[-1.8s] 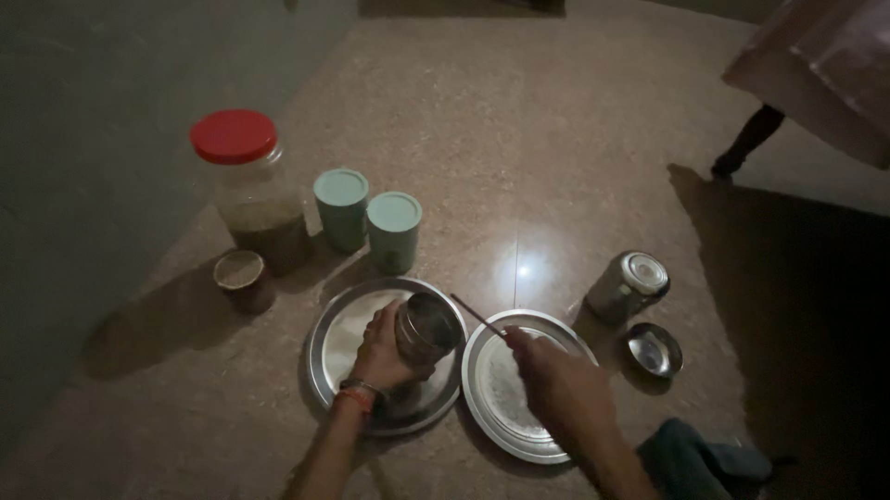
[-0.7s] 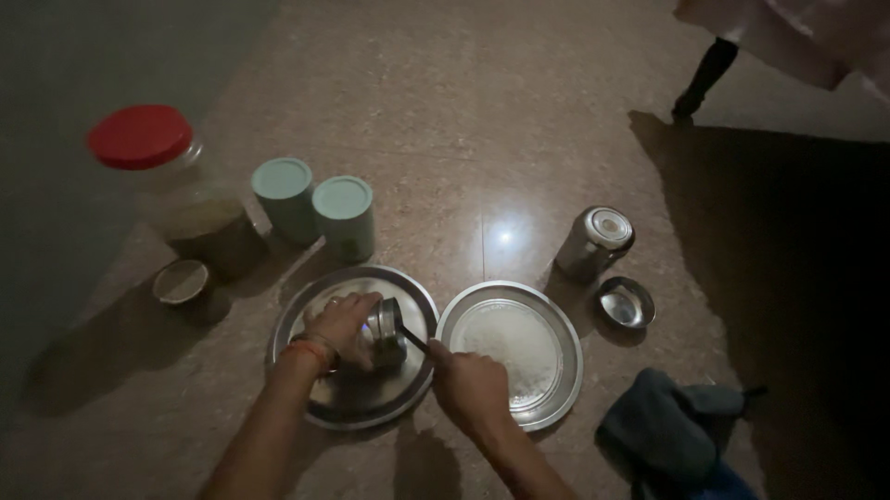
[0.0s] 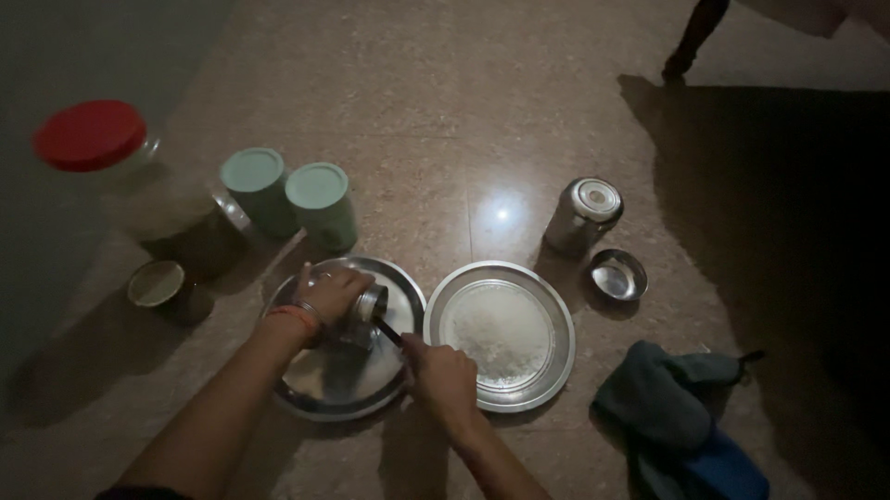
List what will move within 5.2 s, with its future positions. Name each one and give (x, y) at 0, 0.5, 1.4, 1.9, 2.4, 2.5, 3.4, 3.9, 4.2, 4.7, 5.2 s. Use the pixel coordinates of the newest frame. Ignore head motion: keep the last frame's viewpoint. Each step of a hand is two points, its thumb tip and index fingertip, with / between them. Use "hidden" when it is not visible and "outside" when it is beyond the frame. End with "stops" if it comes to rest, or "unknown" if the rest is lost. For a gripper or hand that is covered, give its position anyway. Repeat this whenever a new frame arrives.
dark-handled knife: (395, 337) (396, 323) (395, 307) (398, 301) (400, 301) (398, 306) (400, 309) (402, 323) (402, 315) (396, 331) (403, 317)
left hand: (348, 317)/(372, 280) (344, 340)/(377, 278) (349, 331)/(378, 273) (352, 331)/(376, 273) (354, 330)/(377, 271) (354, 330)/(380, 269) (353, 328)/(377, 269) (356, 329)/(379, 267) (350, 335)/(379, 269) (353, 340)/(380, 270) (346, 306)/(373, 274)
right hand: (407, 360)/(404, 337) (411, 347)/(400, 315) (415, 336)/(403, 305) (414, 328)/(404, 300) (416, 319)/(408, 302) (417, 325)/(409, 308) (417, 335)/(408, 312) (421, 339)/(414, 327) (420, 336)/(409, 311) (418, 356)/(408, 338) (420, 337)/(412, 320)

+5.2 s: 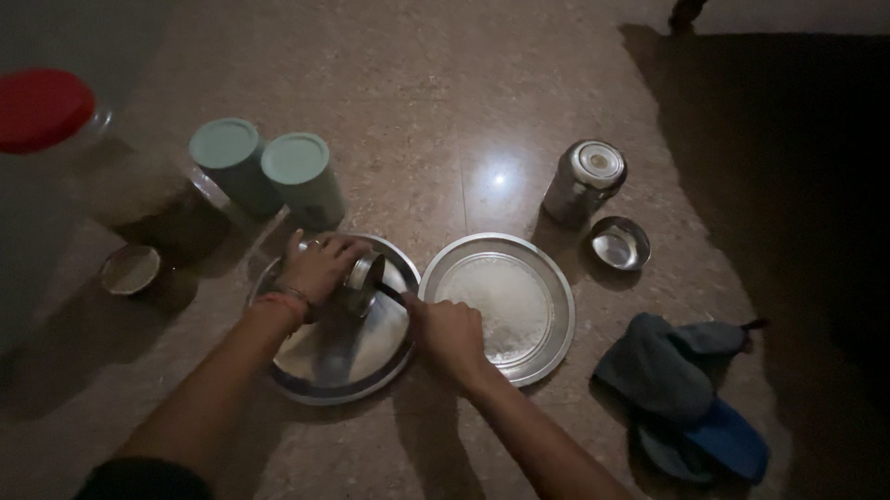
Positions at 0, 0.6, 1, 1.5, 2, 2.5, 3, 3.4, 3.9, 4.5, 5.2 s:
open steel canister: (345, 275) (344, 275) (344, 275) (340, 276) (341, 275) (334, 289) (335, 293) (330, 291) (334, 284) stops
dark-handled knife: (396, 296) (391, 318) (392, 306) (380, 321) (387, 309) (378, 315) (382, 304) (370, 319) (376, 301) (370, 312) (372, 312)
left hand: (337, 285)/(364, 251) (335, 278)/(365, 259) (336, 273)/(366, 257) (333, 276)/(363, 260) (327, 278)/(360, 257) (336, 323)/(359, 262) (337, 321)/(361, 271) (328, 310)/(356, 269) (335, 292)/(357, 263) (333, 291)/(360, 262) (338, 289)/(365, 263)
right hand: (415, 316)/(406, 299) (409, 329)/(399, 322) (409, 321)/(402, 316) (393, 330)/(384, 322) (406, 321)/(395, 317) (401, 330)/(391, 317) (402, 320)/(394, 309) (387, 330)/(383, 324) (394, 315)/(391, 304) (387, 320)/(380, 320) (395, 323)/(389, 323)

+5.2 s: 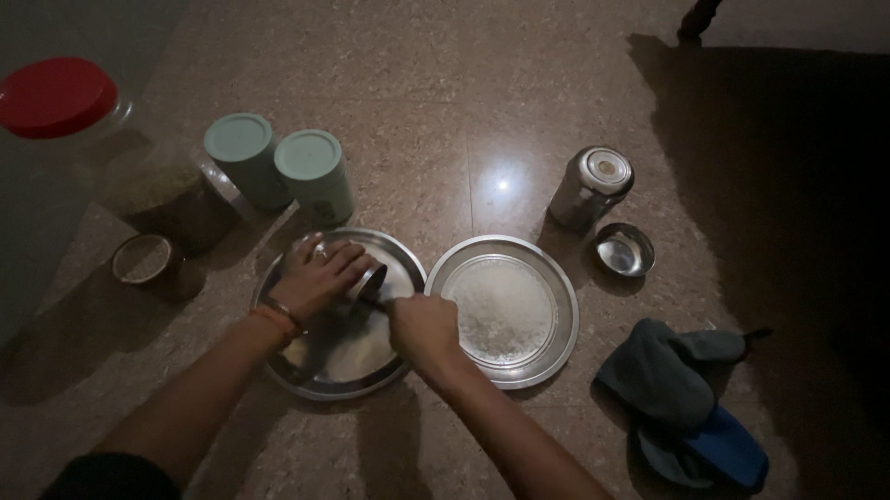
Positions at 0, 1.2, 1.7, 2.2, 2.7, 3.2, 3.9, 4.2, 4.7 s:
dark-handled knife: (380, 306) (395, 288) (383, 289) (387, 290) (389, 289) (381, 299) (378, 314) (392, 295) (383, 310)
right hand: (402, 317)/(396, 317) (417, 297)/(407, 293) (400, 307)/(398, 307) (407, 303)/(407, 305) (409, 302)/(404, 300) (401, 322)/(396, 309) (393, 319)/(386, 320) (412, 307)/(403, 306) (398, 319)/(392, 314)

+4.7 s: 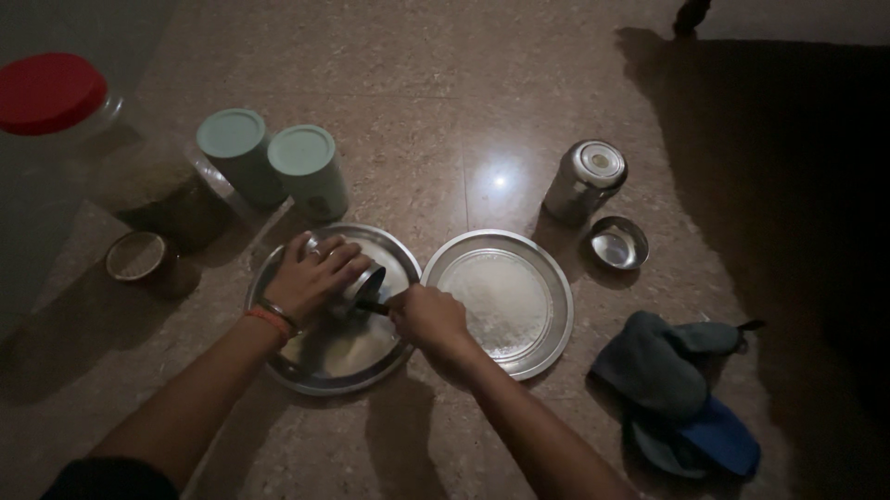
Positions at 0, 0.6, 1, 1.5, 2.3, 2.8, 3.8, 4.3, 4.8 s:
open steel canister: (343, 274) (341, 276) (342, 276) (331, 295) (330, 280) (327, 279) (333, 278) (331, 275) (325, 297)
dark-handled knife: (378, 307) (373, 314) (379, 306) (370, 307) (366, 308) stops
left hand: (341, 289)/(368, 260) (335, 295)/(365, 263) (317, 330)/(355, 264) (309, 335)/(355, 267) (319, 288)/(345, 260) (327, 302)/(343, 259) (325, 286)/(345, 257) (328, 311)/(344, 254) (302, 339)/(350, 271)

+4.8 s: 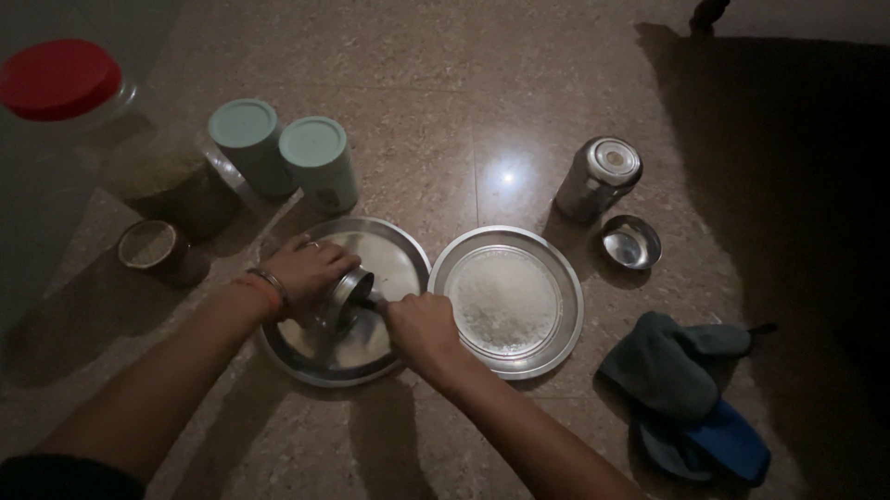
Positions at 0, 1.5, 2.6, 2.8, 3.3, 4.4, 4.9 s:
open steel canister: (334, 289) (341, 266) (338, 263) (339, 262) (340, 265) stops
dark-handled knife: (373, 306) (383, 288) (378, 293) (383, 286) (365, 310) (385, 280) (386, 285)
left hand: (310, 330)/(359, 264) (330, 290)/(359, 248) (328, 280)/(362, 245) (328, 272)/(360, 242) (326, 284)/(358, 244) (343, 276)/(364, 246) (341, 275)/(367, 245)
right hand: (397, 320)/(384, 311) (404, 302)/(393, 292) (398, 304)/(390, 299) (405, 302)/(386, 283) (381, 317)/(368, 309) (401, 289)/(396, 286) (405, 296)/(389, 289)

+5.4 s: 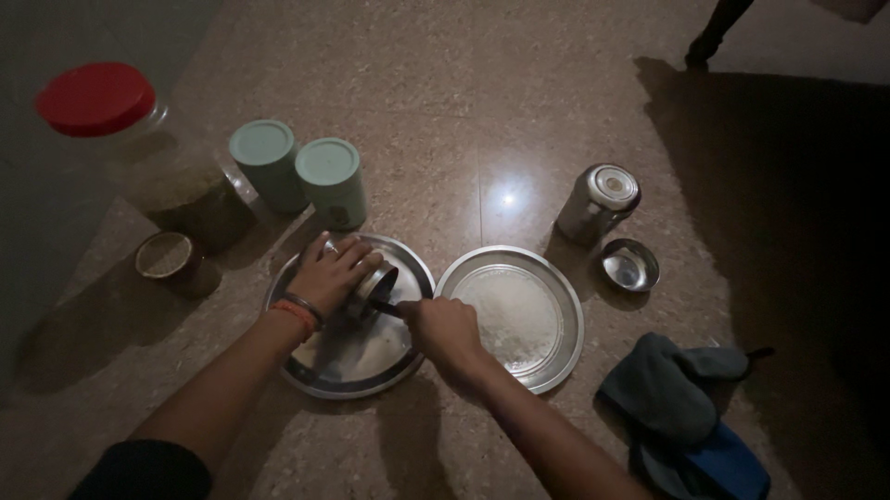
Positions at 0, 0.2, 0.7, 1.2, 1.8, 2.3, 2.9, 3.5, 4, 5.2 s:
right hand: (416, 318)/(401, 313) (421, 319)/(406, 304) (413, 318)/(407, 310) (404, 334)/(393, 312) (410, 329)/(406, 320) (422, 317)/(424, 313) (417, 316)/(405, 300) (419, 314)/(400, 303) (414, 334)/(399, 310) (409, 331)/(399, 319)

